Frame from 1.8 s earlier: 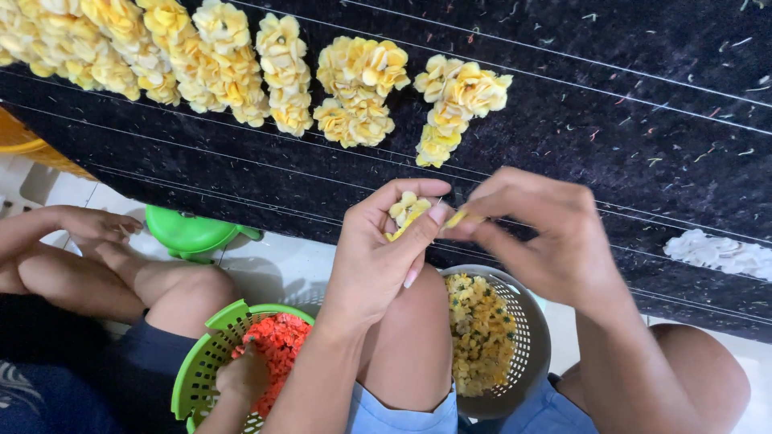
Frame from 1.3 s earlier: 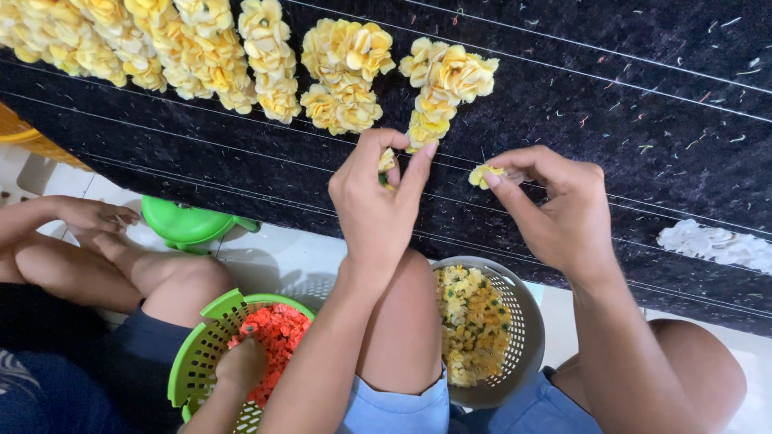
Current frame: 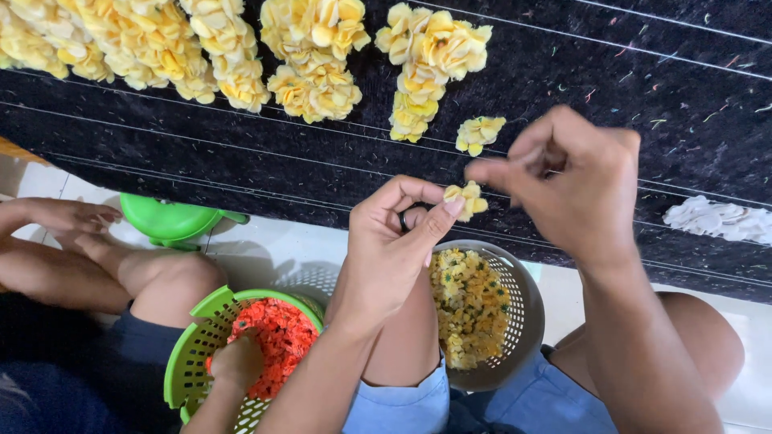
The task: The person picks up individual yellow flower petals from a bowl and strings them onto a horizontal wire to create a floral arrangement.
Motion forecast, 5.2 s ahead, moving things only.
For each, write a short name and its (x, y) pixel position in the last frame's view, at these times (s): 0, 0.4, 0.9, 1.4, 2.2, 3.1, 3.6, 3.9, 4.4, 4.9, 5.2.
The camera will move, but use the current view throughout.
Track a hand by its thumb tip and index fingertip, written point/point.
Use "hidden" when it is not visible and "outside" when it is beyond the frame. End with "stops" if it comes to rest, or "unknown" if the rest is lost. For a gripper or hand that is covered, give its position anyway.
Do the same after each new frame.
small yellow flower: (464, 199) (493, 161) (493, 130) (491, 111) stops
small yellow flower: hidden (430, 241) (461, 203) (517, 146) (501, 98) stops
small yellow flower: hidden hidden hidden hidden hidden hidden (476, 244) (500, 253) (548, 199) (522, 120) (518, 84)
small yellow flower: hidden hidden hidden hidden hidden hidden hidden (472, 242) (483, 232) (480, 219) (486, 222)
small yellow flower: hidden hidden hidden hidden hidden hidden hidden hidden (483, 257) (475, 235) (469, 220)
left hand: (458, 204)/(450, 208) (437, 209)/(441, 184) (468, 212)/(464, 187) (483, 151)/(455, 119) (445, 144)/(443, 121) (514, 273)/(505, 254) (508, 241)/(496, 238) (497, 238)/(497, 233) (488, 240)/(492, 216) (490, 236)/(498, 200) (478, 233)/(487, 183)
right hand: (470, 170)/(513, 165) (499, 159)/(494, 153) (489, 132)/(495, 122) (513, 138)/(509, 136) (571, 158)/(556, 142) (494, 294)/(485, 271) (505, 271)/(502, 254) (507, 263)/(506, 257) (559, 192)/(568, 192) (521, 117)/(529, 106) (504, 182)/(512, 169)

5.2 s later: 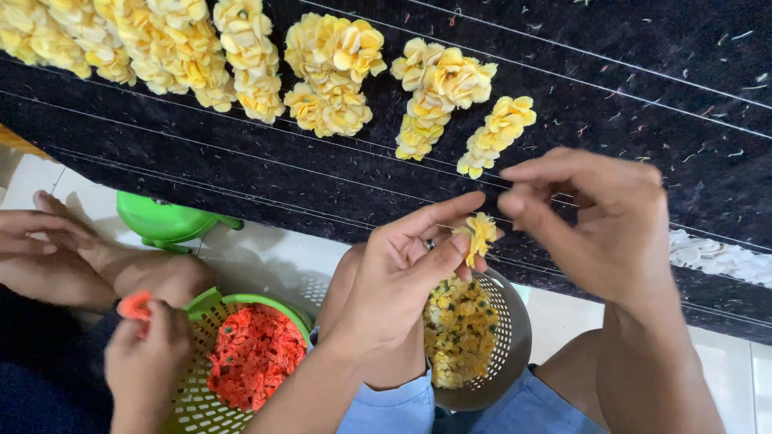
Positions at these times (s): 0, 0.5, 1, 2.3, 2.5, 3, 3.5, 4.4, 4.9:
small yellow flower: (479, 234) (532, 162) (524, 87) (529, 85) stops
small yellow flower: (463, 234) (455, 209) (476, 221) (499, 149) stops
small yellow flower: hidden hidden hidden hidden hidden (500, 300) (543, 206) (516, 148) (516, 148)
small yellow flower: hidden hidden hidden hidden hidden hidden (496, 306) (528, 269) (529, 159)
small yellow flower: hidden hidden hidden hidden hidden hidden hidden (480, 260) (466, 246)
left hand: (471, 243)/(481, 198) (462, 210)/(460, 160) (473, 228)/(473, 211) (457, 344)/(450, 344) (474, 336)/(470, 328) (506, 305)/(500, 303) (521, 320)/(516, 321) (516, 276)/(507, 262) (498, 256)/(490, 242)
right hand: (497, 197)/(504, 185) (525, 163)/(531, 150) (517, 94)/(537, 118) (504, 288)/(504, 282) (502, 311)/(502, 318) (502, 305)/(499, 302) (545, 209)/(539, 198) (532, 260)/(529, 265) (523, 155)/(531, 154)

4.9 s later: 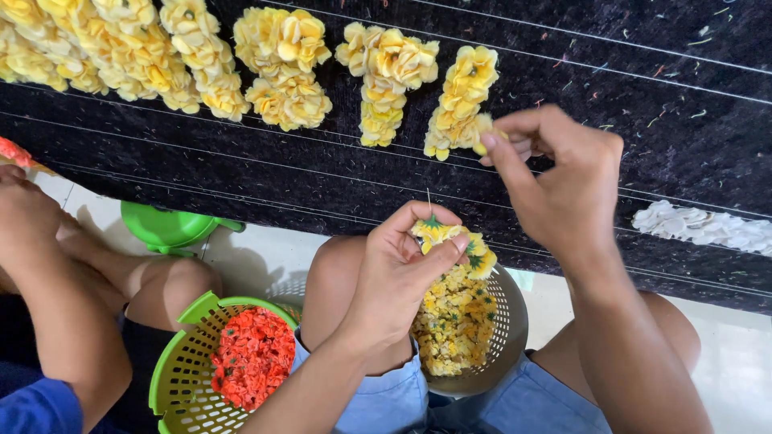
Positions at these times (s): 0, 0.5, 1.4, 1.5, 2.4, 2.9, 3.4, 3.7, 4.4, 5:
small yellow flower: (489, 139) (494, 120) (494, 120) (494, 120) (494, 120) (494, 120) hidden hidden hidden hidden
pale yellow flower: (478, 257) (492, 257) (506, 176) (512, 148) (511, 109) hidden hidden hidden hidden hidden
small yellow flower: (434, 231) (427, 214) (439, 205) (438, 206) (535, 158) (511, 91) (513, 88) (513, 88) hidden hidden
pale yellow flower: hidden hidden hidden hidden (459, 238) (481, 229) (513, 122) (500, 99) (479, 63) (479, 63)
small yellow flower: hidden hidden hidden hidden (434, 237) (439, 233) (446, 210) (454, 215) (524, 110) (479, 116)
left hand: (467, 239)/(460, 226) (449, 215)/(442, 209) (468, 213)/(467, 199) (469, 219)/(473, 189) (455, 249)/(467, 204) (475, 236)/(484, 226) (454, 221)/(467, 178) (448, 218)/(470, 198) (496, 239)/(508, 235) (465, 336)/(461, 303)
right hand: (484, 135)/(492, 134) (503, 259)/(496, 252) (510, 171)/(517, 168) (517, 148)/(522, 138) (523, 162)/(528, 147) (508, 97)/(530, 112) (509, 139)/(514, 115) (493, 106)/(493, 91) (515, 109)/(517, 97) (498, 211)/(512, 228)

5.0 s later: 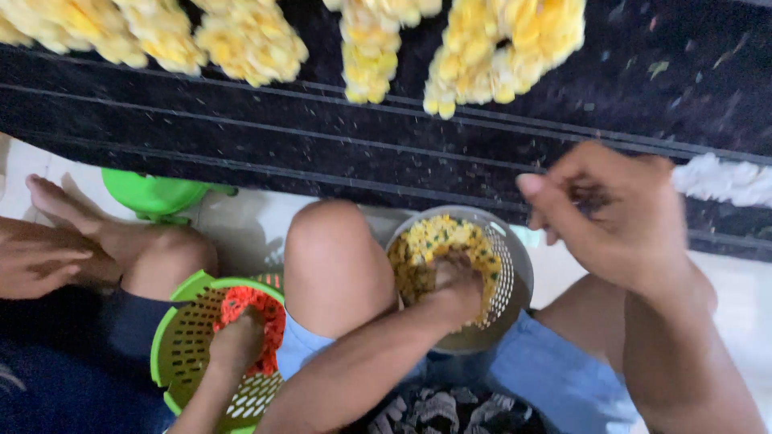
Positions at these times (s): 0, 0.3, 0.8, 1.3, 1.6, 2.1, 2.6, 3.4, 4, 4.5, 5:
small yellow flower: hidden hidden hidden (482, 273) (506, 263) (607, 70) (541, 19) (541, 19) (541, 19) hidden hidden
small yellow flower: hidden hidden hidden hidden (472, 244) (460, 189) (572, 121) (588, 99) (534, 48) (559, 36) (559, 36)
small yellow flower: hidden hidden hidden hidden hidden hidden (522, 150) (479, 191) (484, 189) (480, 229) (478, 242)
left hand: (474, 309)/(470, 275) (445, 318)/(441, 315) (445, 288)/(440, 299) (470, 283)/(468, 258) (506, 253)/(503, 236) (493, 182)/(499, 184) (512, 152)/(511, 138) (473, 164)/(516, 101) (488, 175)/(511, 97) (96, 175)/(106, 181) outside/(18, 164)
right hand: (523, 187)/(538, 207) (472, 299)/(459, 272) (473, 305)/(468, 300) (499, 276)/(491, 271) (505, 269)/(496, 263) (589, 69)/(603, 60) (557, 122)/(571, 97) (580, 98)/(594, 82) (547, 39)/(585, 75) (329, 335)/(306, 294) (253, 346)/(251, 330)

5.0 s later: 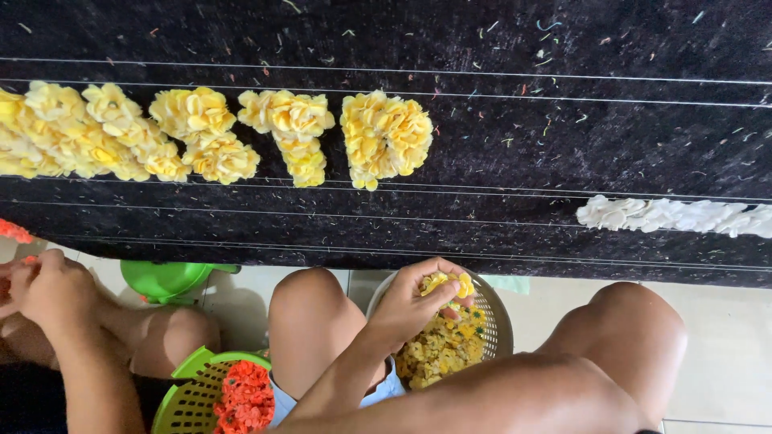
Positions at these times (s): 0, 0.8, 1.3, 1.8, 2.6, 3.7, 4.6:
small yellow flower: (462, 286) (401, 203) (386, 170) stops
pale yellow flower: hidden (407, 266) (402, 246) (395, 185) (401, 174) stops
small yellow flower: hidden (371, 272) (356, 268) (379, 269) (425, 254) (404, 180) (404, 180)
pale yellow flower: hidden hidden hidden hidden (400, 274) (437, 243) (413, 187)
small yellow flower: hidden hidden hidden hidden (386, 284) (367, 274) (416, 262)
left hand: (27, 252)/(41, 266) (410, 276)/(416, 253) (400, 259)/(404, 248) (402, 268)/(411, 255) (419, 285)/(410, 266) (390, 261)/(402, 251) (411, 272)/(409, 264)
right hand: (218, 394)/(218, 381) (410, 198)/(400, 190) (406, 240)/(399, 247) (402, 187)/(413, 193) (433, 250)/(431, 244) (442, 240)/(443, 231) (410, 250)/(432, 236)

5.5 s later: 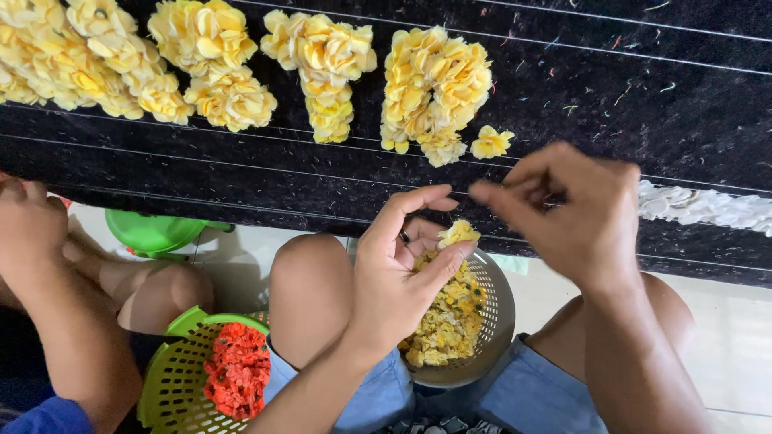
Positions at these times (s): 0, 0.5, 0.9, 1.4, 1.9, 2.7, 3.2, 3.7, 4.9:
small yellow flower: (458, 235) (502, 147) (501, 132) stops
pale yellow flower: hidden hidden hidden hidden hidden (447, 287) (496, 237) (518, 137) (533, 114)
handful of yellow flowers: hidden hidden hidden hidden hidden hidden (445, 272) (449, 281) (461, 241)
left hand: (473, 246)/(452, 191) (469, 230)/(469, 218) (462, 254)/(461, 239) (418, 310)/(425, 299) (421, 317)/(417, 318) (445, 287)/(444, 277) (458, 272)/(459, 253) (471, 290)/(471, 279) (492, 250)/(480, 213)
right hand: (481, 190)/(506, 184) (502, 146)/(510, 139) (480, 237)/(483, 240) (452, 338)/(439, 301) (450, 327)/(436, 321) (448, 291)/(444, 279) (492, 243)/(489, 231) (510, 132)/(524, 129) (504, 199)/(518, 199)

